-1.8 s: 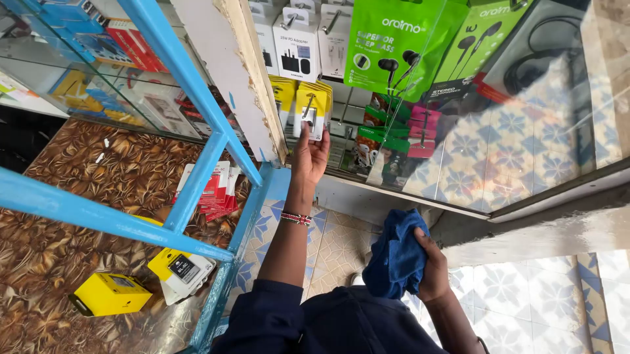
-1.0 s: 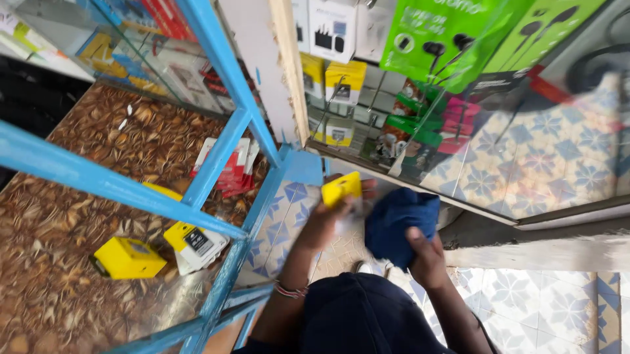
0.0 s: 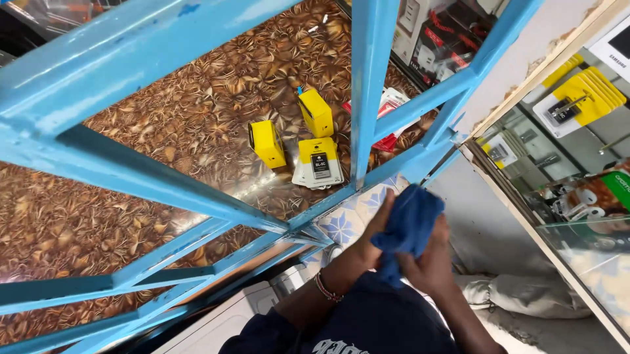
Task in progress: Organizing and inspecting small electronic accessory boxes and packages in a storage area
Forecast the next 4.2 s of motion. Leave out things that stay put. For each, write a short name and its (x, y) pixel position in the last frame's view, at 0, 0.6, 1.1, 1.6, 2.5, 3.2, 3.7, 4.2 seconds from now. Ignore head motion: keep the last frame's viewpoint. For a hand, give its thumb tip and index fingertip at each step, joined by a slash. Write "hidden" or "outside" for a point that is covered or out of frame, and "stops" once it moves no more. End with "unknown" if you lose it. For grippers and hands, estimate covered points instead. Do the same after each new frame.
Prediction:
blue cloth: (408, 228) (448, 242) (422, 265) (409, 271) (482, 284) (510, 324) (487, 302) (488, 295)
yellow and white battery pack: (403, 205) (395, 220) (421, 220) (327, 155) (357, 153) stops
yellow and white battery pack: (571, 105) (571, 105) (571, 105) (571, 105) (571, 105) (555, 111) (548, 134) (556, 143)
left hand: (389, 192)/(432, 211) (384, 186)/(417, 191) (440, 216)/(434, 179) (338, 160)/(323, 134) (509, 207)/(515, 192) (545, 125)/(542, 114) (537, 158)/(545, 139) (543, 167)/(579, 148)
right hand: (400, 246)/(411, 240) (465, 234)/(457, 233) (439, 258)/(414, 255) (427, 266)/(421, 258) (490, 289)/(474, 274) (532, 324)/(519, 300) (499, 297)/(488, 281) (497, 290)/(488, 277)

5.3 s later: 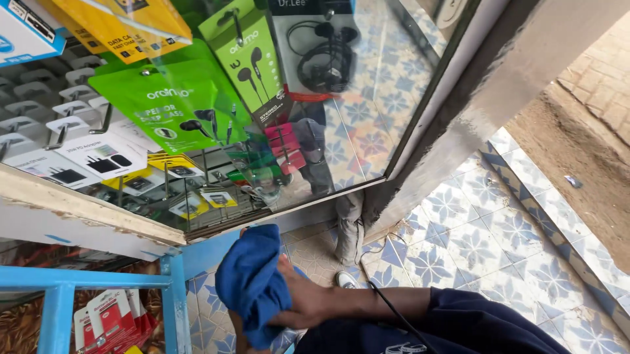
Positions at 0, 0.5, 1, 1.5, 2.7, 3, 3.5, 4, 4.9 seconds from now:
blue cloth: (252, 280) (289, 253) (261, 274) (229, 286) (264, 326) (291, 289) (307, 294) (310, 279) (297, 295)
yellow and white battery pack: hidden (260, 277) (234, 284) hidden outside outside stops
yellow and white battery pack: (179, 168) (179, 168) (179, 168) (179, 168) (179, 168) (179, 168) (179, 168) (176, 182) (178, 219)
left hand: (239, 284)/(259, 259) (251, 277)/(243, 249) (260, 272)/(205, 257) (228, 309)/(246, 282) outside outside (173, 184)/(178, 180) (185, 191)/(182, 188) (191, 228)/(199, 205)
right hand: (268, 316)/(256, 293) (273, 248)/(257, 255) (266, 307)/(243, 285) (235, 306)/(237, 295) (255, 327)/(250, 323) (286, 277)/(286, 280) (299, 284)/(296, 281) (302, 268)/(301, 270) (289, 290)/(288, 282)

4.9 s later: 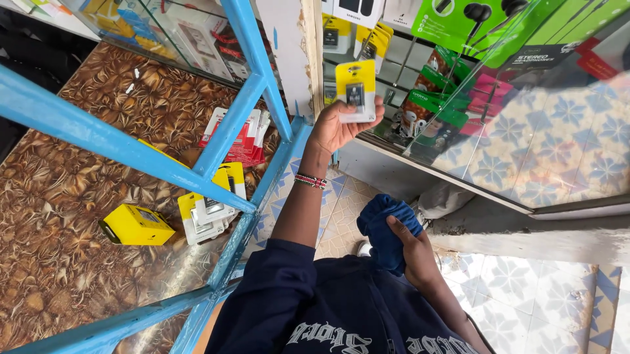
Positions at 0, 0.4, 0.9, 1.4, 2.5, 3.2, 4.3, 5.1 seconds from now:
blue cloth: (387, 231) (397, 211) (360, 193) (362, 186) (340, 215) (323, 243) (410, 247) (394, 238)
yellow and white battery pack: (355, 92) (351, 123) (340, 179) (337, 180) (327, 216) (184, 198) (206, 196) (206, 196)
yellow and white battery pack: (370, 46) (370, 46) (370, 46) (370, 46) (370, 46) (370, 46) (367, 51) (355, 88)
left hand: (354, 109)/(375, 94) (349, 136)/(360, 118) (356, 197)/(338, 166) (327, 177)/(361, 168) (322, 208)/(304, 191) (181, 187)/(133, 191) (357, 61)/(364, 67) (363, 104)/(360, 90)
right hand: (385, 222)/(385, 215) (398, 214)/(389, 203) (354, 215)/(349, 208) (346, 208)/(354, 184) (336, 218)/(326, 214) (316, 241)/(305, 236) (428, 230)/(409, 224) (401, 212)/(394, 218)

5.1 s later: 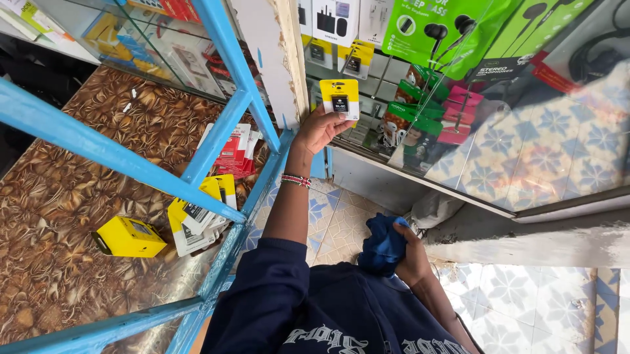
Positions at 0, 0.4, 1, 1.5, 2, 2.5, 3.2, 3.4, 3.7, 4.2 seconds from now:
blue cloth: (382, 244) (381, 243) (341, 205) (313, 212) (321, 222) (319, 238) (346, 229) (348, 220) (340, 223) (366, 216)
yellow and white battery pack: (340, 101) (342, 108) (325, 173) (304, 187) (299, 193) (282, 207) (203, 210) stops
left hand: (348, 116)/(344, 103) (348, 119)/(357, 97) (323, 164)/(349, 163) (281, 174)/(316, 164) (292, 184)/(306, 160) (261, 200)/(282, 199) (165, 234)/(144, 219) (319, 252)/(298, 215) (312, 229)/(314, 213) (341, 229)/(341, 217)
right hand: (388, 218)/(382, 224) (387, 218)/(380, 224) (331, 234)/(327, 227) (314, 229)/(302, 226) (315, 234)/(317, 232) (304, 238)/(320, 244) (342, 208)/(353, 228) (345, 209)/(345, 214) (357, 239)/(345, 236) (382, 213)/(358, 194)

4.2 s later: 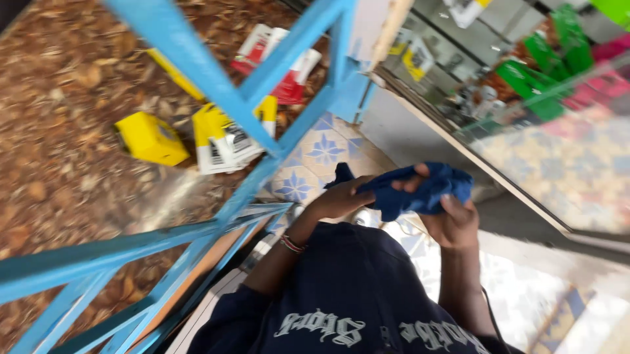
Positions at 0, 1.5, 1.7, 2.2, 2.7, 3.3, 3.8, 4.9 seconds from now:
blue cloth: (415, 191) (440, 235) (446, 246) (440, 240) (426, 238) (414, 220) (460, 166) (417, 167)
yellow and white battery pack: (468, 8) (468, 8) (468, 8) outside (465, 6) (430, 48) (421, 152) (389, 197)
left hand: (380, 196)/(379, 180) (445, 43)/(453, 38) outside (446, 0)/(440, 8) (444, 32)/(447, 9) (436, 69)/(441, 54) (427, 172)/(454, 144) (385, 169)/(423, 171)
right hand: (444, 198)/(420, 167) (466, 233)/(446, 217) (473, 246)/(449, 253) (461, 236)/(442, 227) (444, 232)/(423, 220) (430, 220)/(422, 201) (445, 186)/(466, 173) (413, 183)/(425, 157)

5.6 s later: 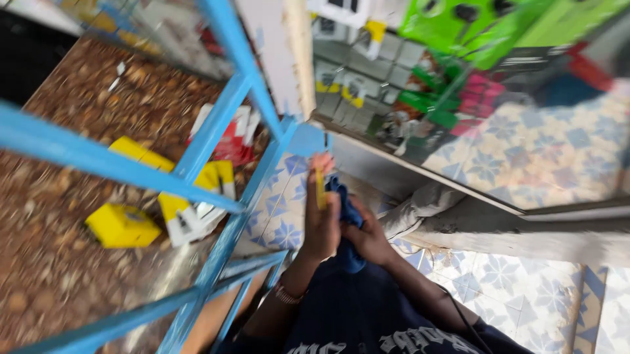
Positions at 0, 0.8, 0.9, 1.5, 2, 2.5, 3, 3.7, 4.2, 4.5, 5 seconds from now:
blue cloth: (345, 218) (358, 209) (350, 205) (329, 237) (367, 226) (399, 226) (423, 247) (429, 241) (421, 245) (402, 236) (338, 197)
yellow and white battery pack: (320, 187) (305, 211) (327, 215) (199, 242) (189, 198) stops
yellow and white battery pack: (368, 39) (368, 39) (368, 39) (368, 39) (368, 39) (368, 39) (368, 39) (380, 39) (351, 74) (342, 111) (314, 181)
left hand: (331, 192)/(314, 160) (293, 199)/(302, 188) (314, 204)/(311, 189) (155, 255)/(161, 249) (144, 205)/(122, 200) (334, 127)/(335, 120) (350, 53)/(364, 41) (367, 44)/(373, 44) (341, 86)/(352, 75) (345, 136)/(344, 113) (291, 181)/(320, 161)
right hand: (341, 226)/(336, 206) (362, 194)/(358, 180) (356, 213)/(349, 195) (334, 237)/(330, 235) (374, 213)/(365, 205) (434, 234)/(426, 227) (442, 255)/(435, 230) (445, 248)/(441, 224) (437, 245)/(426, 221) (419, 232)/(399, 204) (337, 221)/(339, 195)

